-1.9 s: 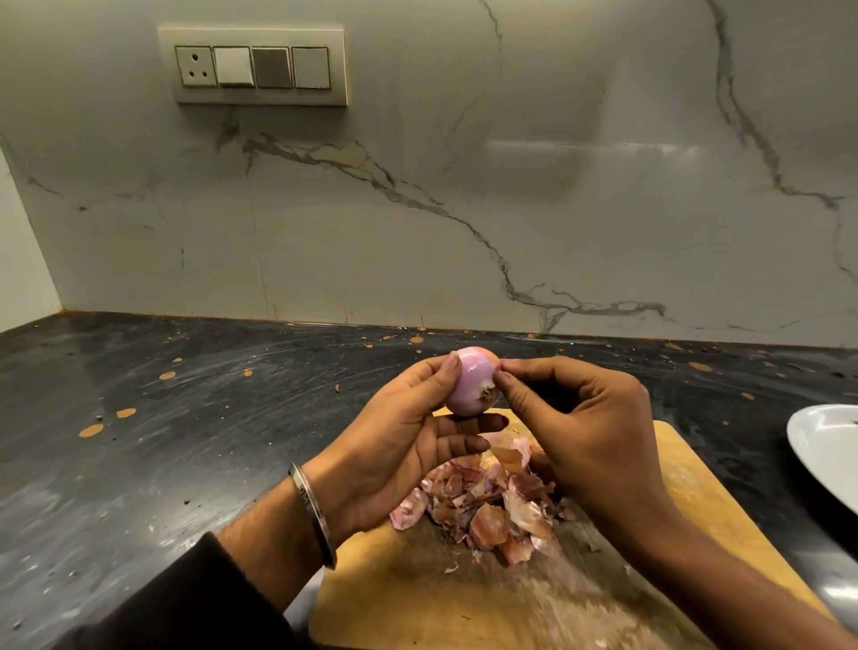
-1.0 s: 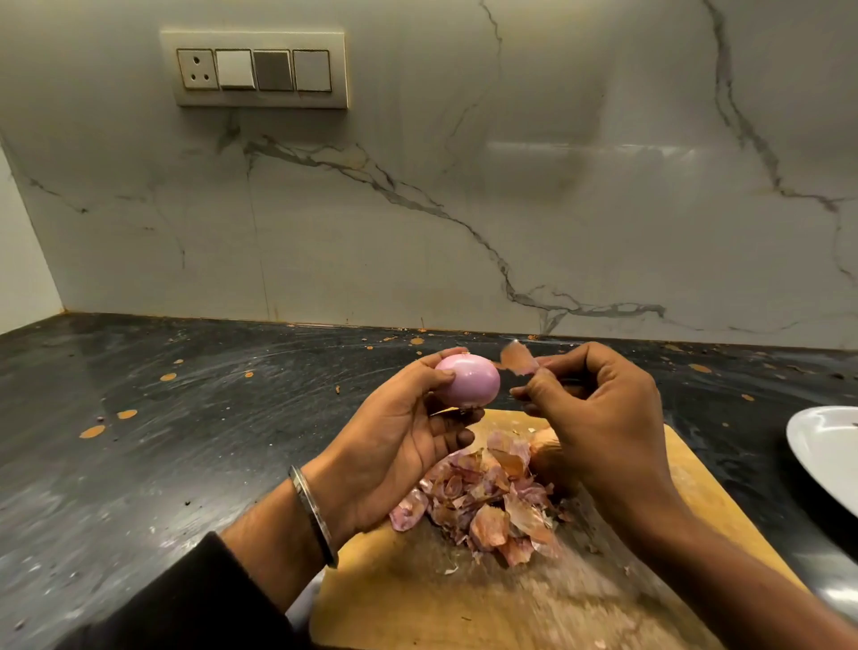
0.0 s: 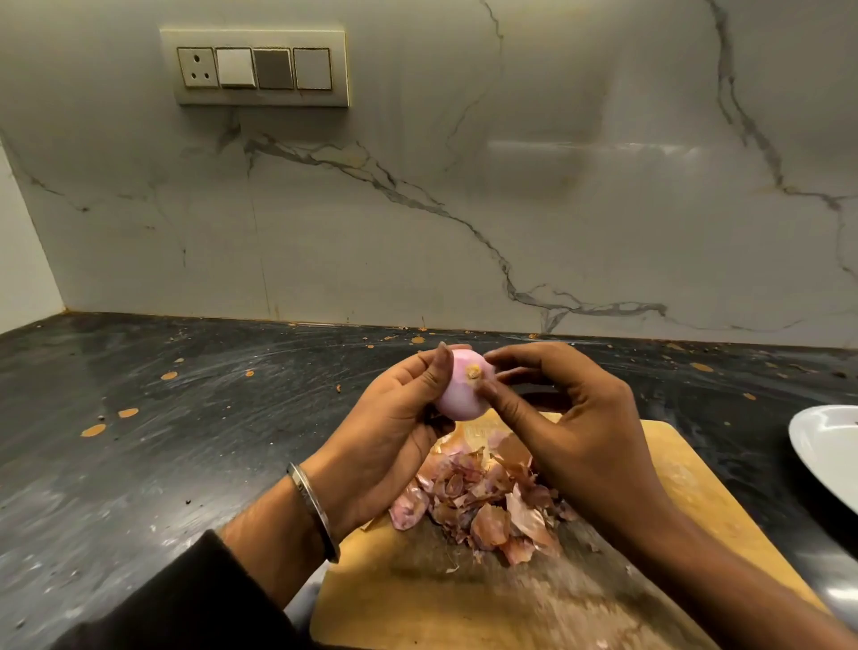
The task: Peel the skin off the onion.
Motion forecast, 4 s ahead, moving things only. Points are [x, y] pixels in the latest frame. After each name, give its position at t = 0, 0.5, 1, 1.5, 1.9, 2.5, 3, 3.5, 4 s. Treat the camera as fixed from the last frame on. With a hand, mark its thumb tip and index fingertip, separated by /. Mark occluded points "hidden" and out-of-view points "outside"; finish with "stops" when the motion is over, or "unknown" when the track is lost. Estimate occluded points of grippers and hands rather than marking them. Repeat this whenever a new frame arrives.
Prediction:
peeled purple onion: [464, 385] [469, 396] [475, 403] [480, 406] [474, 413] [453, 405] [463, 408] [474, 395] [475, 409]
left hand: [441, 353]/[470, 359] [457, 369]/[473, 369] [487, 396]/[492, 368] [468, 361]/[507, 389] [471, 352]/[504, 404] [453, 340]/[481, 403] [477, 362]/[480, 400] [495, 393]/[496, 365] [466, 355]/[490, 397]
right hand: [488, 389]/[488, 359] [497, 392]/[490, 377] [510, 402]/[505, 403] [504, 399]/[500, 405] [496, 403]/[500, 407] [476, 405]/[477, 386] [507, 407]/[498, 402] [516, 391]/[505, 389] [516, 403]/[501, 399]

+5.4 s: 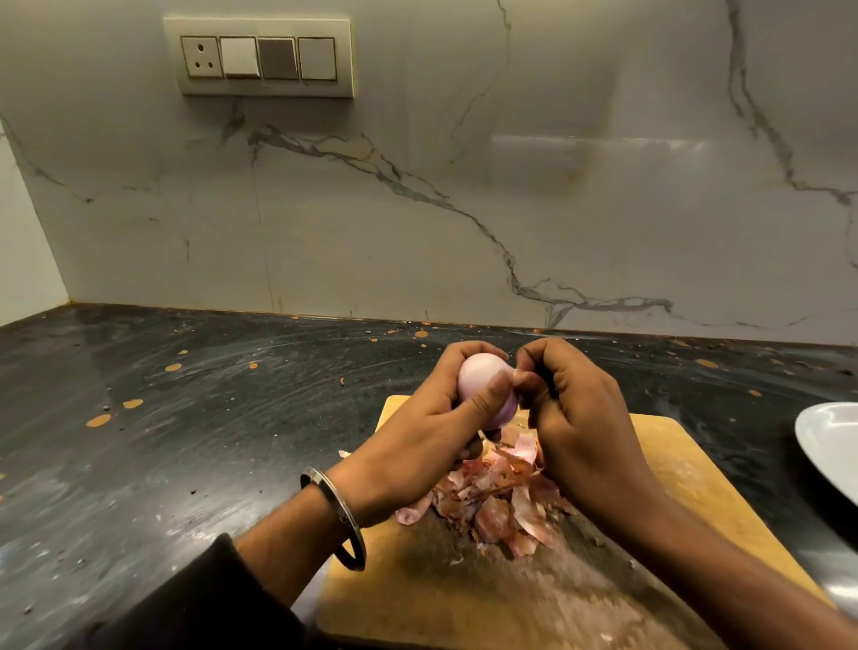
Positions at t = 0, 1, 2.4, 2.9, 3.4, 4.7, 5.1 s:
peeled purple onion: [487, 389] [491, 385] [478, 389] [480, 391] [483, 380] [464, 381] [445, 397]
left hand: [506, 383]/[510, 360] [505, 382]/[510, 355] [472, 351]/[499, 371] [496, 374]/[506, 362] [462, 348]/[501, 352] [437, 327]/[477, 364] [428, 326]/[466, 357]
right hand: [523, 382]/[515, 391] [524, 371]/[517, 363] [514, 373]/[511, 377] [507, 382]/[519, 414] [530, 349]/[540, 392] [521, 360]/[538, 418] [468, 422]/[484, 395]

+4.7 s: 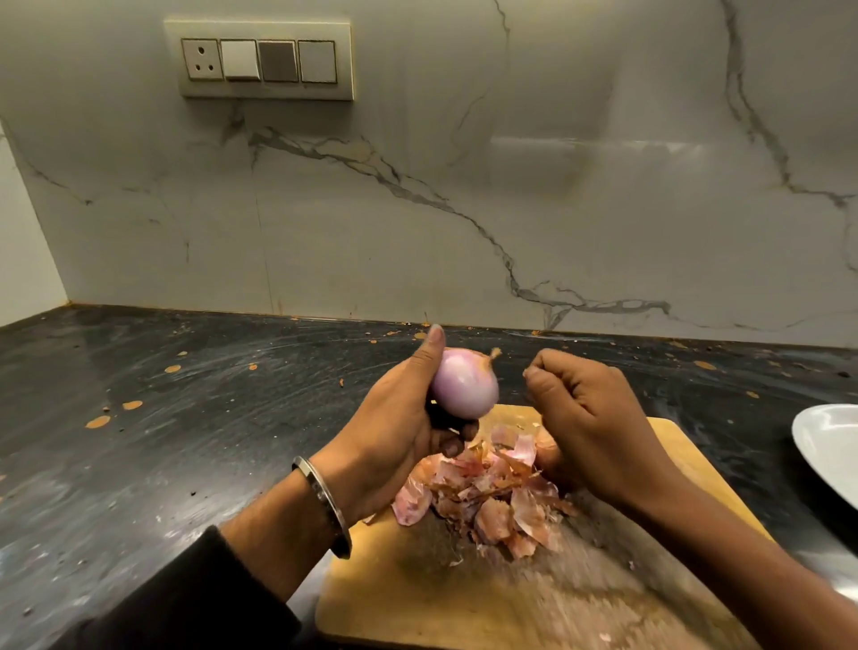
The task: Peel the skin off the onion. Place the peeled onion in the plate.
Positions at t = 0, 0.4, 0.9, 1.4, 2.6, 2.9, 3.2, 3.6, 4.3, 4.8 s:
peeled purple onion: [464, 383] [444, 398] [467, 363] [484, 378] [483, 378] [483, 374] [485, 375] [473, 367] [595, 396] outside
left hand: [437, 329]/[476, 366] [428, 329]/[465, 359] [450, 350]/[469, 348] [466, 351]/[496, 350] [464, 344]/[504, 376] [465, 343]/[507, 367] [466, 348]/[504, 362] [468, 349]/[478, 356] [628, 427]/[578, 363] outside
right hand: [520, 362]/[537, 420] [467, 424]/[483, 397] [497, 390]/[494, 350] [523, 388]/[510, 380] [512, 384]/[512, 378] [515, 381]/[515, 384] [508, 370]/[514, 379] [520, 361]/[520, 329] [599, 439]/[620, 363] outside

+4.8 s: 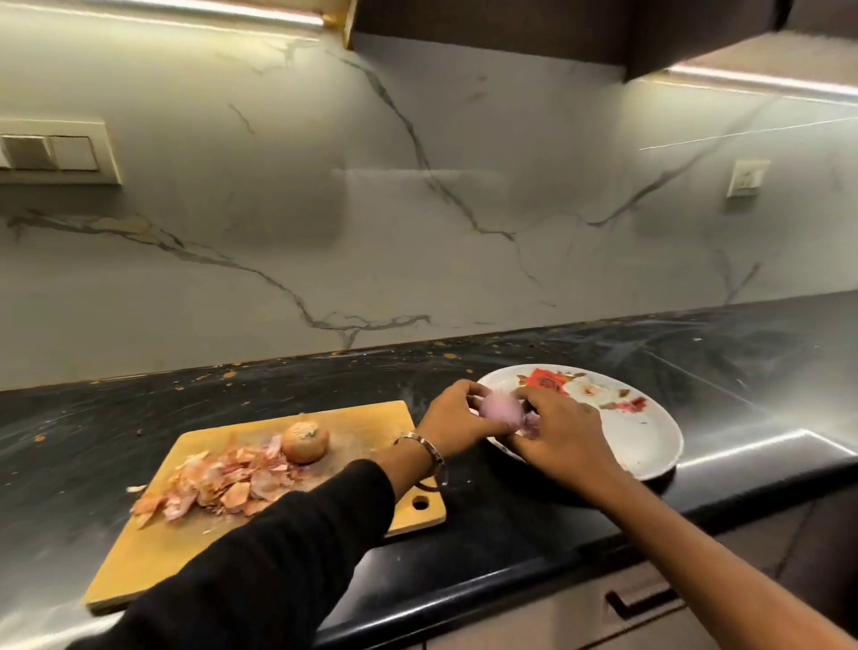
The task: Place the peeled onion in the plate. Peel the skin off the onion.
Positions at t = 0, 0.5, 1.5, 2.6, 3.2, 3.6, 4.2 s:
peeled purple onion: [501, 411] [525, 430] stops
brown-skinned onion: [304, 442] [304, 442] [311, 442] [304, 429] [300, 430] [293, 425] [288, 420]
left hand: [514, 429]/[493, 397] [541, 441]/[516, 416] [298, 416]/[304, 398] [310, 439]/[295, 403] [314, 445]/[301, 402] [307, 437]/[289, 397] [300, 428]/[294, 398]
right hand: [501, 423]/[512, 393] [532, 449]/[533, 409] [322, 440]/[329, 393] [308, 411]/[297, 415] [309, 407]/[296, 412] [334, 393]/[315, 399] [291, 409]/[288, 396]

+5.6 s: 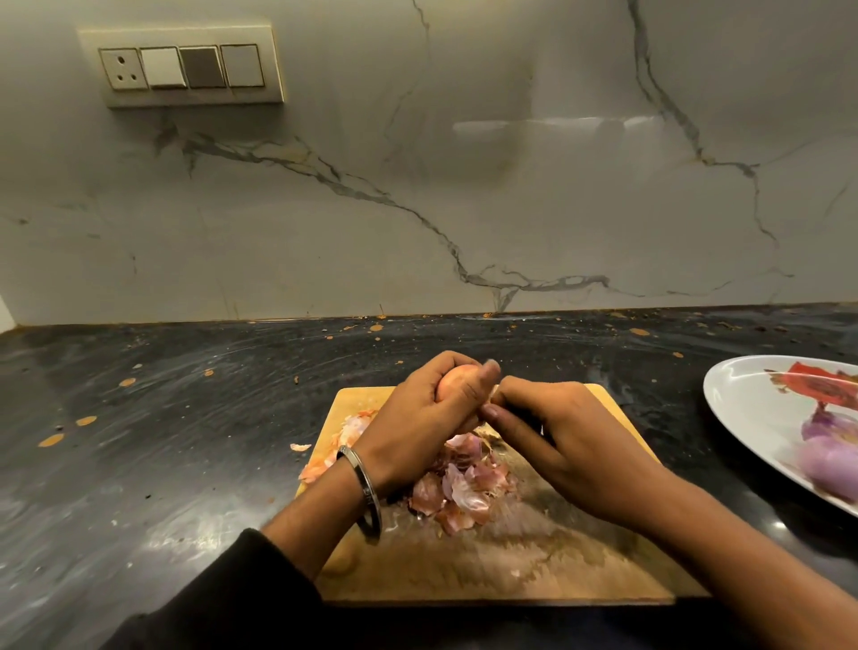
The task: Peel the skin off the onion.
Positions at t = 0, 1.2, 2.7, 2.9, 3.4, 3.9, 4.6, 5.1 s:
brown-skinned onion: [464, 391] [445, 377] [463, 369] [466, 375] [480, 388] [476, 390] [467, 384] [452, 384]
left hand: [496, 367]/[495, 383] [442, 328]/[466, 377] [448, 340]/[467, 358] [451, 347]/[470, 359] [471, 370]/[488, 361] [468, 367]/[483, 366] [455, 359]/[466, 364] [445, 356]/[456, 365]
right hand: [482, 407]/[498, 430] [505, 424]/[525, 426] [504, 408]/[488, 409] [507, 379]/[497, 369] [508, 383]/[502, 367] [500, 386]/[498, 389] [481, 378]/[473, 358] [469, 379]/[468, 371]

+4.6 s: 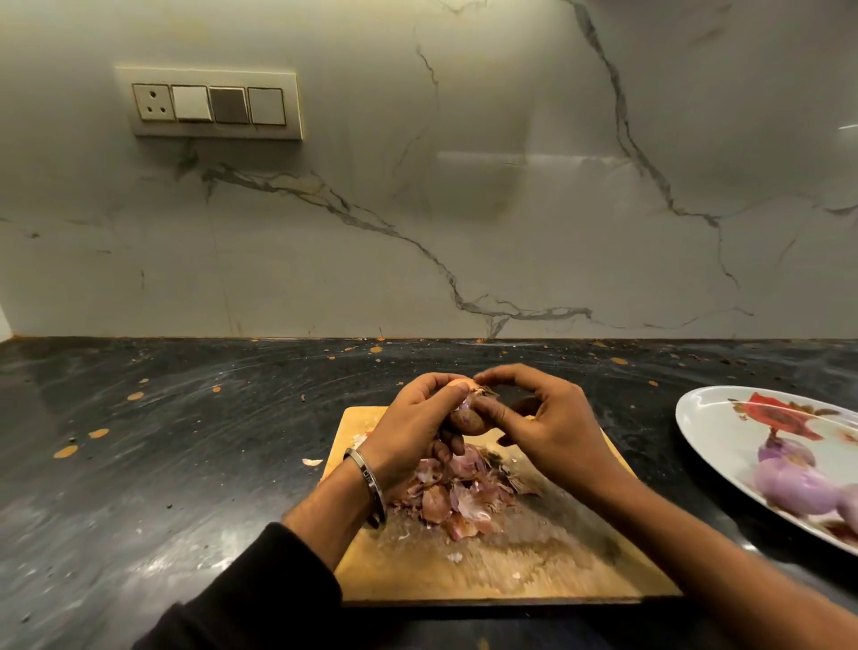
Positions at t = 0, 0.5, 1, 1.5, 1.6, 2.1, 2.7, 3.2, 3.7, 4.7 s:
brown-skinned onion: [471, 406] [457, 405] [462, 406] [462, 406] [460, 407] [462, 410] [462, 409] [470, 404] [455, 392] [456, 417]
left hand: [460, 382]/[469, 387] [451, 380]/[459, 388] [456, 379]/[466, 382] [465, 375]/[466, 386] [465, 377]/[467, 387] [461, 386]/[467, 385] [463, 390]/[469, 381] [462, 393]/[475, 374] [444, 372]/[461, 363] [455, 383]/[473, 390]
right hand: [484, 400]/[477, 382] [472, 402]/[472, 393] [484, 392]/[483, 388] [481, 392]/[468, 391] [482, 395]/[469, 394] [482, 388]/[475, 392] [483, 393]/[478, 403] [495, 388]/[492, 395] [477, 418]/[464, 418] [476, 436]/[481, 422]

